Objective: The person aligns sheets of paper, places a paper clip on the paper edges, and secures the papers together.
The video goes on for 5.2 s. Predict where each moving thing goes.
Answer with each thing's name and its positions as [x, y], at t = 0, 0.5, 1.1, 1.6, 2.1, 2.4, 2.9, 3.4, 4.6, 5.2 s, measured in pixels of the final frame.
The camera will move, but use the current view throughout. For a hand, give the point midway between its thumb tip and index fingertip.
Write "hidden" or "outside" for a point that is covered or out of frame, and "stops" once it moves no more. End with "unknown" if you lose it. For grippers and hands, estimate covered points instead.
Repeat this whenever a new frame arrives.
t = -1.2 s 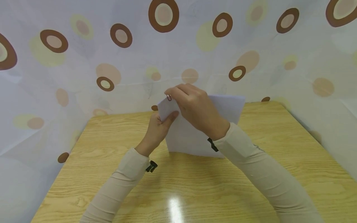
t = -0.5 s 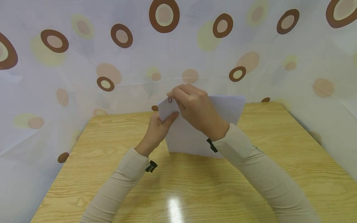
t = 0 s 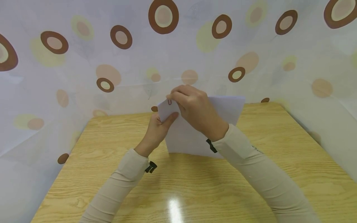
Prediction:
stack of white paper sheets: [199, 129] [199, 128] [199, 128] [196, 127] [198, 126] [198, 125] [198, 122] [197, 120] [195, 135] [197, 138]
red paper clip: [170, 102] [170, 101] [169, 101] [170, 101] [170, 99] [171, 97] [171, 92] [173, 82] [176, 107] [177, 115]
left hand: [182, 113] [182, 112] [182, 113] [181, 121] [174, 128] [172, 136] [174, 146] [172, 146] [176, 151] [177, 154]
right hand: [176, 99] [178, 98] [176, 97] [210, 93] [229, 98] [225, 119] [222, 139] [224, 142] [223, 145] [224, 146]

